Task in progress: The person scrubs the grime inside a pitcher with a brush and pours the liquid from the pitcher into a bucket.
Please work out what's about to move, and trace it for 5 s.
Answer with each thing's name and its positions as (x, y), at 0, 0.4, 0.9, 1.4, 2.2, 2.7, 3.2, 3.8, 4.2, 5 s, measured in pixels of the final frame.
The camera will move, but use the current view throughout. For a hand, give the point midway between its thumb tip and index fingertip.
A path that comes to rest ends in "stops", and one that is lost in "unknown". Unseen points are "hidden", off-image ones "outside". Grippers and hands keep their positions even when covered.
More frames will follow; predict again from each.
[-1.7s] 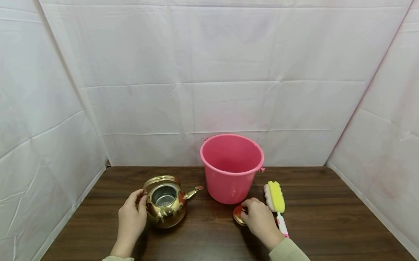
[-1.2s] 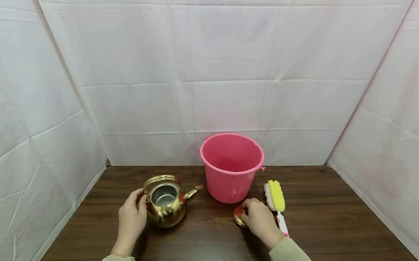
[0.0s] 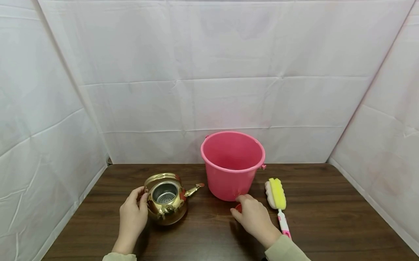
right hand: (234, 203) (230, 203) (225, 201) (220, 200) (213, 200) (207, 201) (203, 202) (197, 202) (194, 203) (188, 204)

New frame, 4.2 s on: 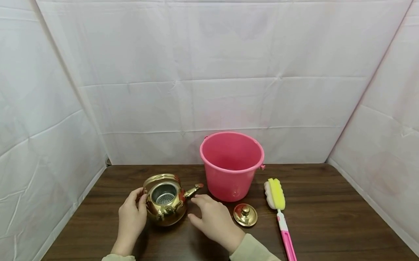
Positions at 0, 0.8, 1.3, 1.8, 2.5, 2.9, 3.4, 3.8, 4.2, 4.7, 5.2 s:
right hand: (193, 203) (187, 205) (181, 206) (175, 205) (169, 205) (167, 205) (167, 205) (168, 206) (168, 204) stops

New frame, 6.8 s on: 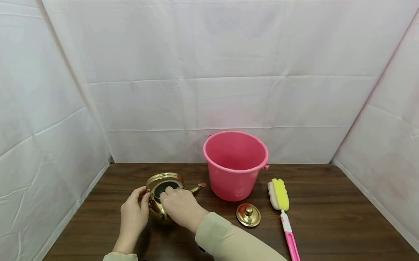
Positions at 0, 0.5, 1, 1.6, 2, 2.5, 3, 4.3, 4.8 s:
right hand: (170, 196) (169, 193) (170, 192) (171, 192) (173, 193) (172, 195) (174, 196) (176, 200) (179, 202)

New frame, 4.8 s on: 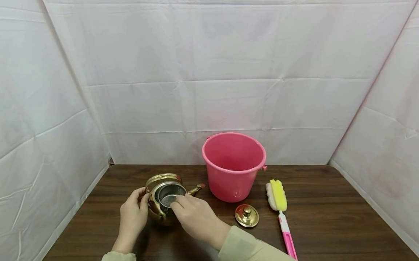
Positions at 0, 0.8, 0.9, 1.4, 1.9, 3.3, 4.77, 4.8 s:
metal tea strainer: (172, 196) (179, 198) (179, 197) (186, 196) (192, 195) (202, 196) (210, 202) (211, 202)
right hand: (178, 203) (184, 203) (184, 203) (190, 201) (195, 200) (206, 200) (213, 206) (214, 206)

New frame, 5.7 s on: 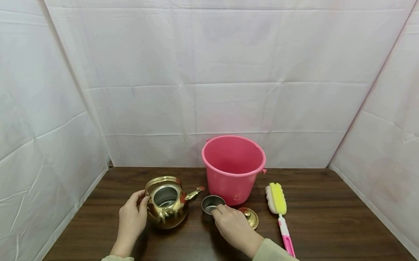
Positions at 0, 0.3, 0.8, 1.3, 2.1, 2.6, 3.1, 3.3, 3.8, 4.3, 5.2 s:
right hand: (217, 213) (218, 214) (220, 216) (219, 219) (232, 212) (246, 213) (255, 218) (260, 219) (274, 222) (280, 228) (284, 233)

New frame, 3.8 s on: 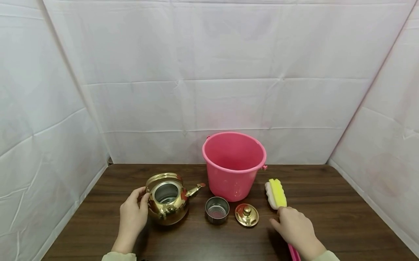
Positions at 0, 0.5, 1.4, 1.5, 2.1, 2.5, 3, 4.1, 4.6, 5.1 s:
sponge brush with pink handle: (280, 210) (281, 213) (282, 213) (283, 212) (285, 205) (284, 203) (284, 201) (287, 195) stops
right hand: (275, 218) (280, 224) (284, 229) (284, 228) (286, 223) (286, 221) (286, 218) (286, 213) stops

